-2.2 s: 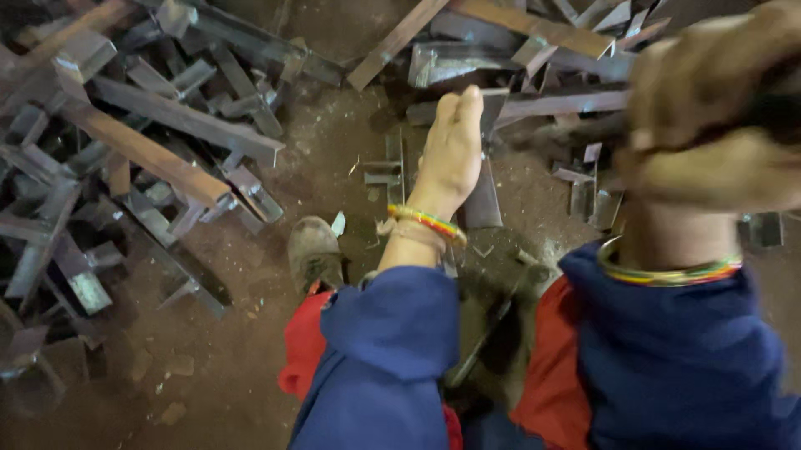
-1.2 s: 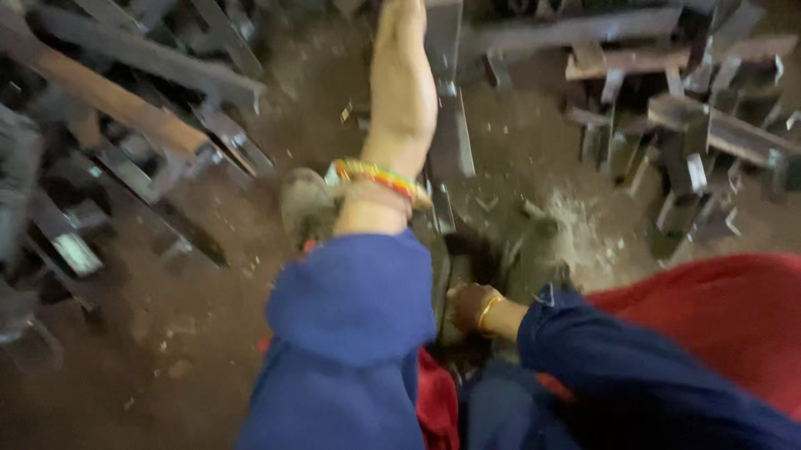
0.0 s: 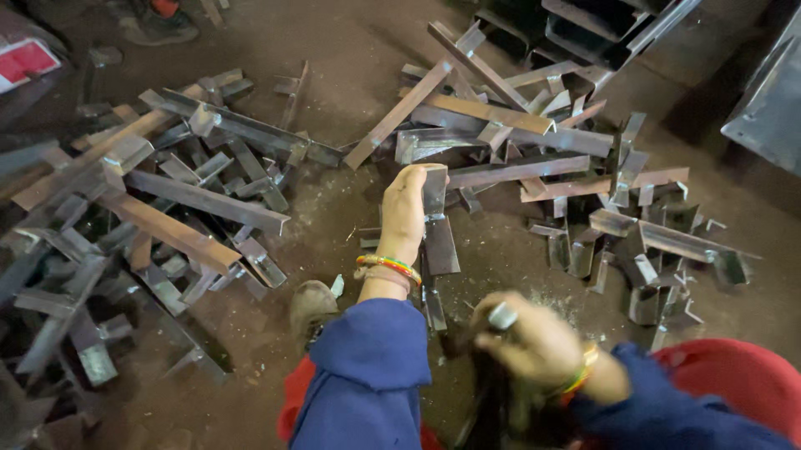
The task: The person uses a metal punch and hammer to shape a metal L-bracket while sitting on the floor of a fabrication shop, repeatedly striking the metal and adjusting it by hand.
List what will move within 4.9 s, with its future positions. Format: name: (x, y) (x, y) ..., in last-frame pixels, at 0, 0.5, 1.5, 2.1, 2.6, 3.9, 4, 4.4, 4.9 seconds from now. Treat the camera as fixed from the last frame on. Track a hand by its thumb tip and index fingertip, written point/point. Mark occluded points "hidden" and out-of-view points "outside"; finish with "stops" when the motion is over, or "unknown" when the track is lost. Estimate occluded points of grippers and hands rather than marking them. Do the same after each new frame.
thick steel chisel punch: (482, 328) (503, 165) (492, 172) (531, 170) (477, 168) (486, 173) (482, 172) (486, 173) (503, 168)
left hand: (419, 169)/(440, 169) (422, 170)/(442, 172) (439, 169)/(450, 178) (431, 168)/(441, 172) (427, 167)/(439, 172) stops
right hand: (483, 340)/(481, 313) (504, 174)/(528, 138) (485, 157)/(525, 150) (506, 144)/(535, 141) (474, 150)/(500, 142) (487, 150)/(516, 143) (487, 149)/(515, 142) (469, 151)/(494, 140) (484, 151)/(512, 142)

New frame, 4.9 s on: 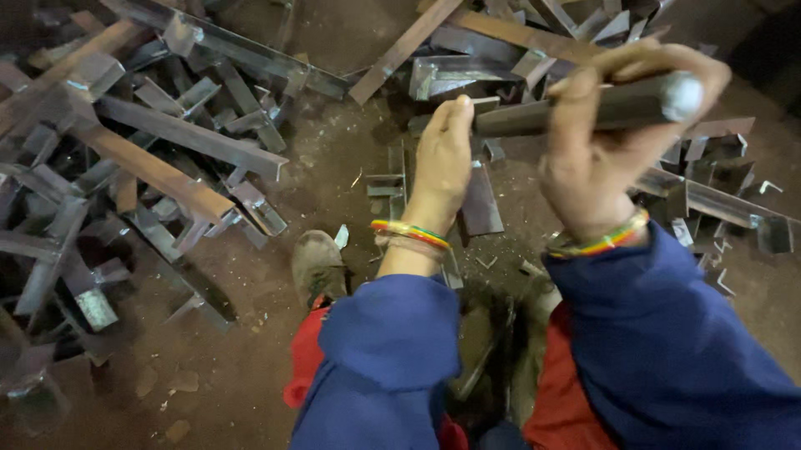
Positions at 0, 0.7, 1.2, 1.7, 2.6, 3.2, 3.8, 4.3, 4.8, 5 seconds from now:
welded steel angle bracket: (479, 181) (470, 179) (458, 184) (456, 182) (463, 186) (438, 160) (439, 160) (433, 157) (442, 158) (440, 153)
thick steel chisel punch: (582, 111) (571, 110) (499, 120) (535, 106) (491, 141) (467, 228) (487, 253) (465, 219) (497, 246) (481, 219)
left hand: (456, 104)/(468, 117) (440, 104)/(455, 120) (434, 106)/(452, 112) (429, 114)/(453, 118) (441, 101)/(457, 114) (414, 93)/(433, 96) (410, 89)/(424, 96) (409, 91)/(426, 107) (414, 88)/(428, 96) (415, 86)/(427, 100)
right hand: (556, 82)/(606, 71) (530, 85)/(582, 70) (485, 98)/(523, 83) (506, 89)/(541, 78) (466, 146)/(492, 118) (463, 257)/(488, 243) (469, 273)/(496, 264) (452, 248)/(473, 238) (491, 260)/(506, 254) (473, 246)/(493, 240)

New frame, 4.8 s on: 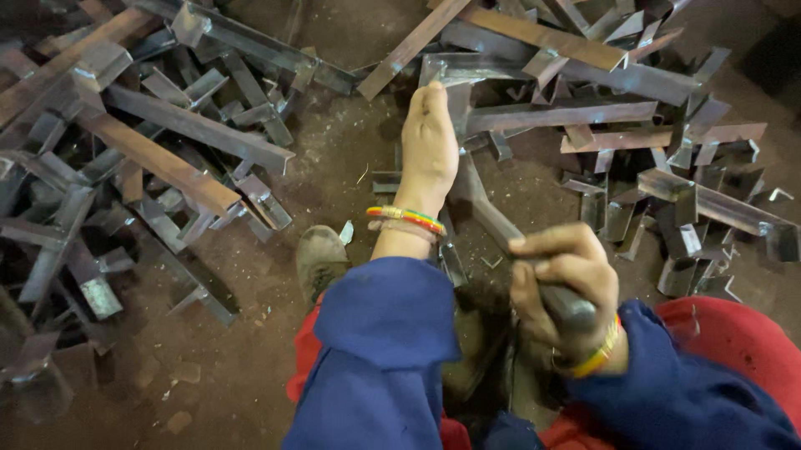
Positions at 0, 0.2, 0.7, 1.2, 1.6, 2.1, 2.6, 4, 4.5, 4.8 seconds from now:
welded steel angle bracket: (459, 156) (458, 151) (461, 158) (458, 155) (460, 155) (470, 158) (469, 155) (464, 151) (466, 160) (475, 163)
thick steel chisel punch: (519, 247) (503, 219) (516, 237) (508, 224) (522, 243) (512, 222) (511, 228) (503, 223) (516, 232) (545, 235)
left hand: (435, 85)/(447, 94) (435, 83)/(446, 98) (436, 87)/(449, 98) (435, 88)/(452, 101) (438, 89)/(454, 103) (448, 92)/(459, 109) (445, 92)/(454, 112) (444, 86)/(447, 103) (453, 86)/(473, 97) (465, 82)/(489, 108)
right hand: (512, 261)/(529, 255) (494, 246)/(516, 241) (506, 242)/(527, 241) (493, 242)/(513, 238) (509, 244)/(528, 244) (501, 238)/(519, 236) (500, 241)/(522, 245) (484, 244)/(502, 239) (501, 254)/(522, 249) (602, 274)/(582, 262)

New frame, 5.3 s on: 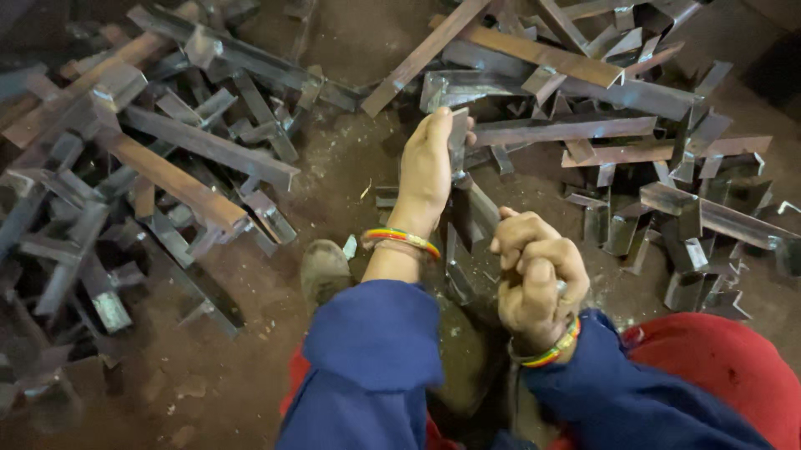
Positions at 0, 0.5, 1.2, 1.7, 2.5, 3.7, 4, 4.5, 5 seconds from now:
welded steel angle bracket: (459, 185) (461, 208) (473, 216) (471, 218) (468, 214) (475, 219) (472, 217) (468, 221) (469, 213)
thick steel chisel punch: (501, 233) (524, 207) (527, 182) (567, 183) (624, 166) (540, 195) (592, 183) (530, 191) (591, 182)
left hand: (436, 111)/(462, 119) (446, 122)/(476, 137) (458, 126)/(495, 154) (459, 127)/(497, 155) (451, 133)/(488, 152) (461, 138)/(490, 161) (457, 135)/(489, 155) (456, 132)/(489, 157) (448, 130)/(482, 150)
right hand: (535, 254)/(539, 262) (620, 178)/(578, 214) (663, 119)/(613, 175) (671, 116)/(630, 169) (710, 122)/(651, 179) (655, 131)/(597, 182) (721, 129)/(646, 190) (622, 122)/(576, 170) (713, 135)/(648, 187)

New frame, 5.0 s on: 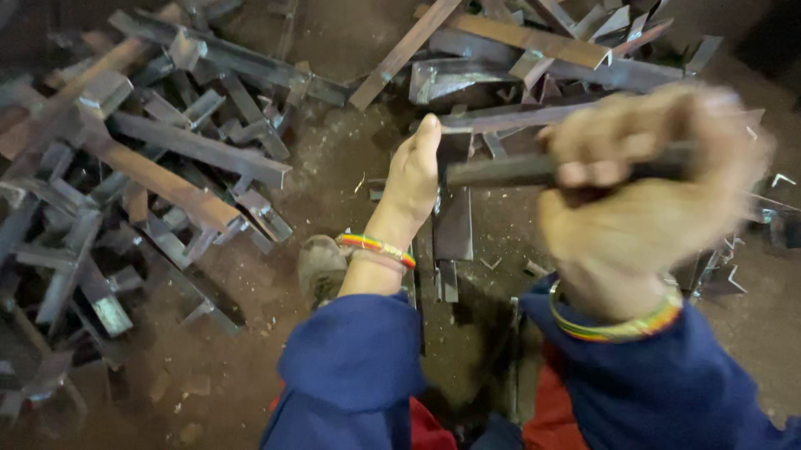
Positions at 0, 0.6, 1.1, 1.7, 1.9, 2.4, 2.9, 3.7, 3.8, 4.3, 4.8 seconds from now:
welded steel angle bracket: (453, 204) (453, 217) (455, 213) (442, 220) (452, 210) (442, 222) (447, 214) (455, 206) (457, 210) (453, 213) (443, 216)
thick steel chisel punch: (563, 169) (502, 178) (544, 161) (490, 180) (564, 155) (496, 183) (538, 166) (574, 162) (511, 177) (522, 179) (492, 192)
right hand: (681, 116)/(619, 171) (589, 99)/(545, 152) (653, 89)/(602, 152) (591, 103)/(548, 158) (650, 103)/(595, 167) (594, 106)/(558, 147) (647, 103)/(594, 157) (664, 106)/(606, 162) (630, 111)/(575, 160) (612, 107)/(567, 156) (551, 142)/(504, 185)

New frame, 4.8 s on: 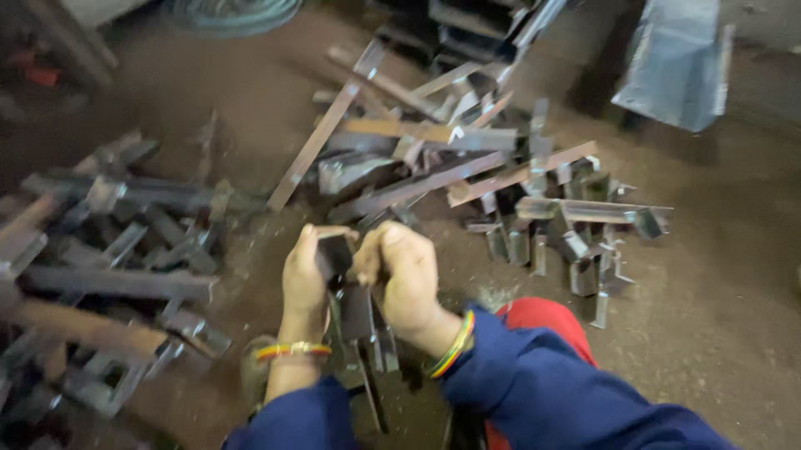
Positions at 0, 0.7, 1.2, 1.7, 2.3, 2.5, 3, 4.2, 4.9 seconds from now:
welded steel angle bracket: (350, 300) (302, 292) (320, 315) (315, 291) (313, 285) (309, 282) (317, 286) (286, 272) (283, 278)
thick steel chisel punch: (363, 275) (368, 277) (388, 312) (389, 291) (365, 298) (380, 305) (355, 299) (336, 281) (332, 295)
left hand: (307, 229)/(346, 234) (251, 269)/(277, 254) (252, 274)/(286, 260) (268, 243)/(305, 230) (259, 242)/(302, 227) (256, 239)/(298, 224) (271, 236)/(305, 229) (233, 234)/(280, 229) (223, 231)/(275, 224)
right hand: (394, 229)/(373, 267) (389, 251)/(397, 256) (407, 288)/(407, 284) (413, 261)/(415, 271) (387, 284)/(396, 286) (395, 292)/(410, 292) (377, 267)/(391, 289) (388, 265)/(364, 269) (379, 281)/(385, 299)

